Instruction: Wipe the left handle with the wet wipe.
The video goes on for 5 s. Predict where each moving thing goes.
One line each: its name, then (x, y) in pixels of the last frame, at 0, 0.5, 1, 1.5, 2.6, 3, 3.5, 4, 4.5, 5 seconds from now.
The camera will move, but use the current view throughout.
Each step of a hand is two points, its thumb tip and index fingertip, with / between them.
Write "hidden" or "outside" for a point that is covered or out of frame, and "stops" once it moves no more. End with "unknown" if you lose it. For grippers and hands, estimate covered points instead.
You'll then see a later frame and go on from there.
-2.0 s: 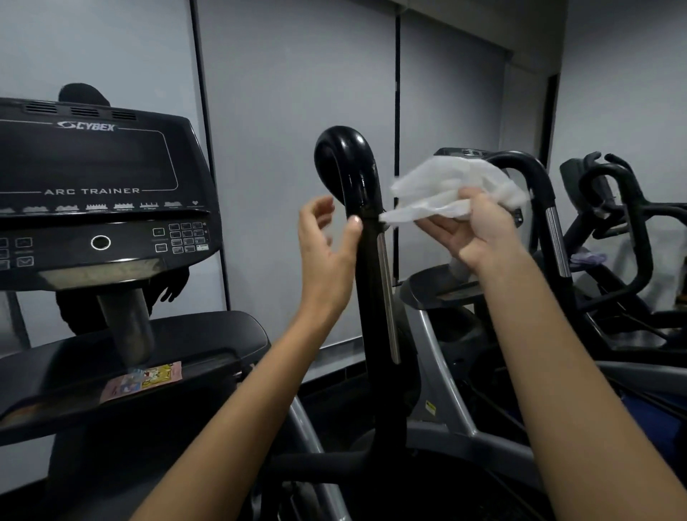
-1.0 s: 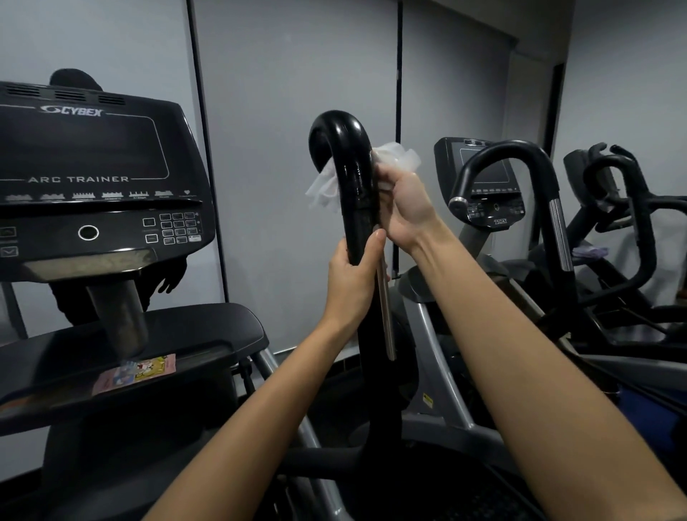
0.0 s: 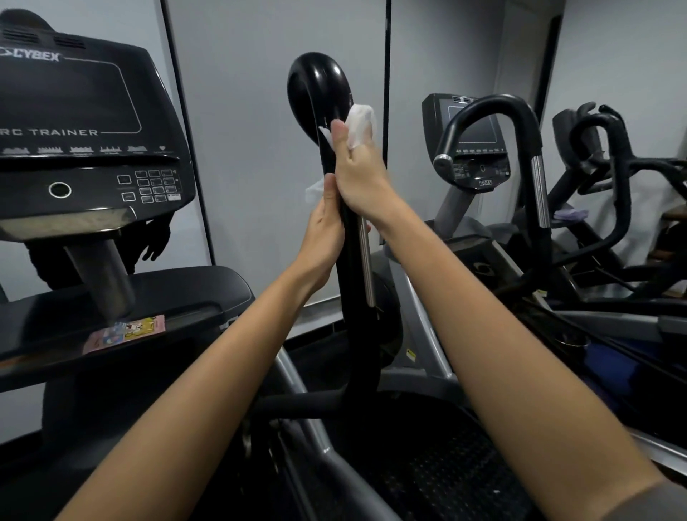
white wet wipe: (357, 127) (344, 131) (371, 180) (348, 128) (346, 206) (359, 248) (358, 266) (353, 280) (363, 352) (359, 340)
left hand: (327, 173)/(367, 184) (317, 177)/(364, 193) (321, 202)/(365, 213) (326, 246)/(340, 244) (327, 151)/(365, 177) (376, 167)/(373, 185) (371, 191)/(372, 212) (370, 193)/(370, 218) (366, 191)/(367, 211) (363, 192)/(369, 213)
right hand: (334, 118)/(340, 127) (337, 86)/(340, 117) (333, 184)/(362, 169) (311, 163)/(317, 112) (326, 217)/(326, 221) (329, 254)/(338, 246) (321, 276)/(345, 264) (321, 254)/(326, 242) (328, 326)/(338, 337) (332, 312)/(349, 342)

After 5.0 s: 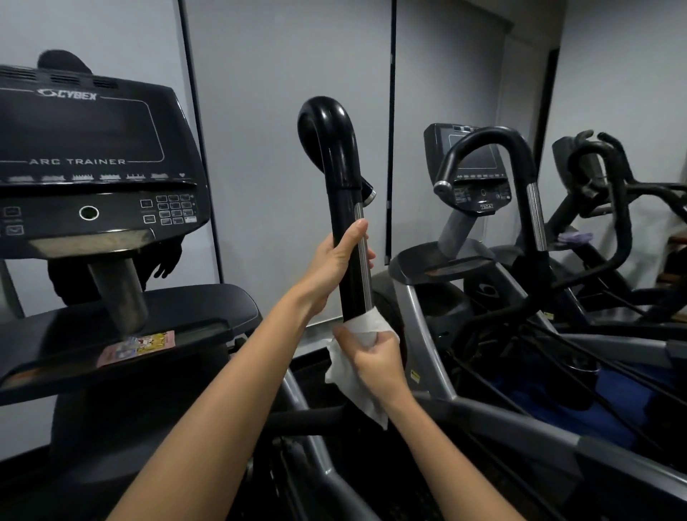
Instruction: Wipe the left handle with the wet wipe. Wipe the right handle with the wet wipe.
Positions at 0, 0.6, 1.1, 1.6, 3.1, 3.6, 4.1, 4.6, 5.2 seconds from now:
white wet wipe: (360, 357) (355, 313) (387, 336) (290, 465) hidden outside outside outside outside
left hand: (364, 218)/(370, 237) (363, 220)/(372, 242) (352, 239)/(323, 228) (250, 409)/(265, 413) unknown
right hand: (335, 329)/(349, 358) (342, 263)/(340, 271) (397, 284)/(383, 330) (270, 368)/(214, 424) outside outside outside outside outside

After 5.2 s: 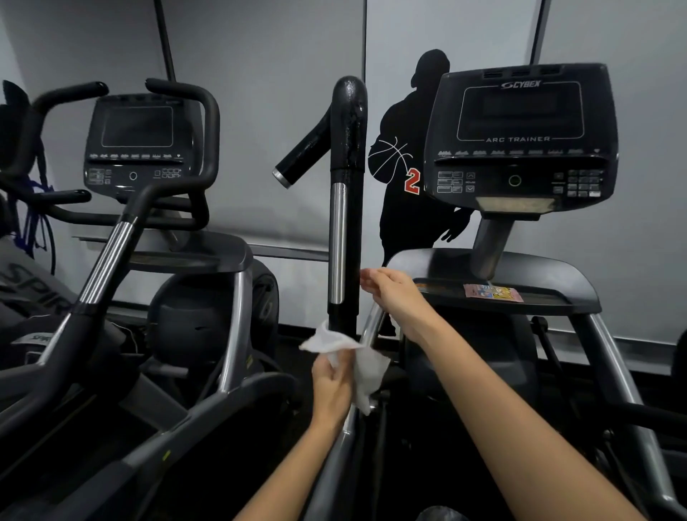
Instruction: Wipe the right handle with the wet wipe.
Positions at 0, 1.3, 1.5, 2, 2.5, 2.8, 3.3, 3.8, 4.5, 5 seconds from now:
white wet wipe: (349, 357) (351, 213) (350, 263) (349, 220) (349, 185) (349, 228) (346, 209) (376, 221) (372, 137) (356, 138)
left hand: (347, 337)/(356, 346) (376, 174)/(365, 181) (369, 227)/(364, 233) (374, 183)/(364, 193) (371, 139)/(336, 151) (364, 165)/(360, 199) (342, 153)/(372, 166) (397, 168)/(390, 182) (370, 230)/(354, 224) (370, 233)/(352, 223)
right hand: (371, 275)/(356, 274) (323, 372)/(325, 366) (324, 376)/(324, 369) (324, 375)/(326, 369) (325, 374)/(327, 367) (323, 374)/(323, 368) (400, 203)/(384, 195) (364, 204)/(354, 212) (334, 126)/(347, 136) (353, 174)/(335, 142)

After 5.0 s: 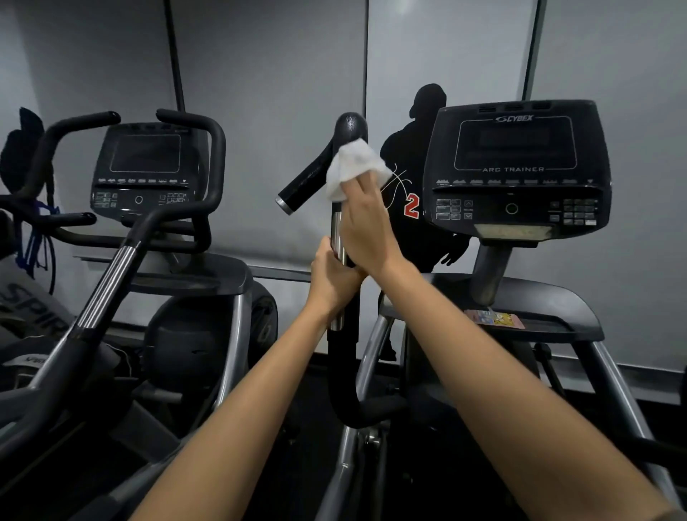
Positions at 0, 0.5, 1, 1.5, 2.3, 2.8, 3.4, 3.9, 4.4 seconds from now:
white wet wipe: (356, 169) (371, 186) (336, 193) (333, 118) (410, 170) (355, 110) (382, 115) (364, 132) (344, 116)
left hand: (370, 260)/(352, 250) (375, 259)/(356, 248) (360, 253)/(362, 234) (369, 263)/(353, 248) (380, 211)/(350, 211) (371, 199)/(358, 205) (366, 207)/(357, 210) stops
right hand: (354, 202)/(336, 172) (377, 203)/(350, 197) (347, 220)/(327, 215) (369, 128)/(350, 119) (420, 176)/(402, 175) (369, 128)/(351, 128) (401, 103)/(380, 101) (356, 157)/(339, 138) (353, 111)/(338, 126)

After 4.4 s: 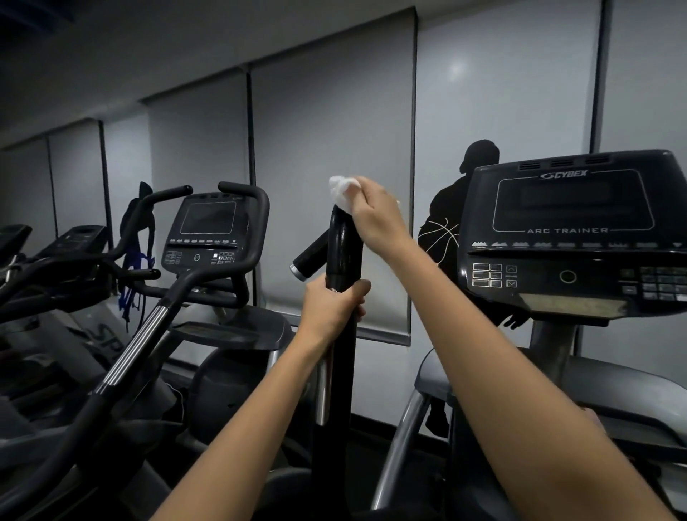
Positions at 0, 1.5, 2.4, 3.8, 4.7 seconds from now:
white wet wipe: (345, 191) (377, 208) (305, 262) (319, 215) (348, 182)
left hand: (367, 285)/(356, 288) (351, 244)/(359, 276) (302, 235)/(303, 235) (316, 213)/(327, 201) (350, 202)/(355, 179)
right hand: (352, 186)/(340, 199) (371, 213)/(358, 203) (325, 230)/(330, 225) (332, 249)/(332, 279) (333, 251)/(333, 280)

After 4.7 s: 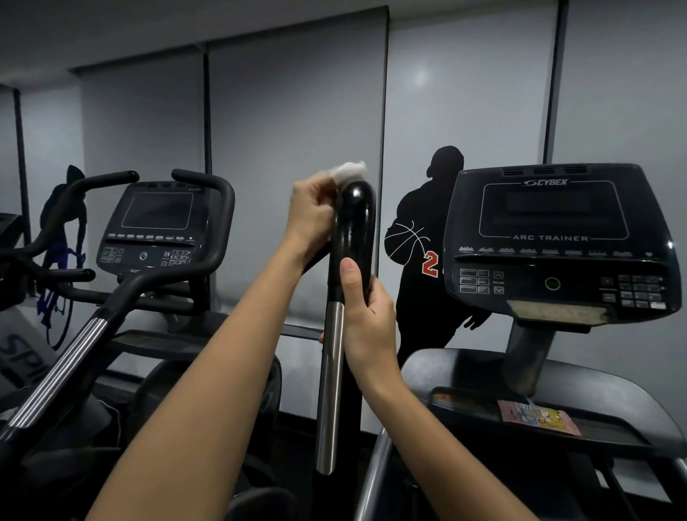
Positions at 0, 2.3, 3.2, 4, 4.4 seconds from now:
white wet wipe: (347, 174) (298, 234) (265, 270) (265, 268) (291, 294)
left hand: (348, 197)/(355, 171) (309, 275)/(316, 241) (244, 305)/(262, 282) (274, 265)/(279, 269) (284, 303)/(291, 287)

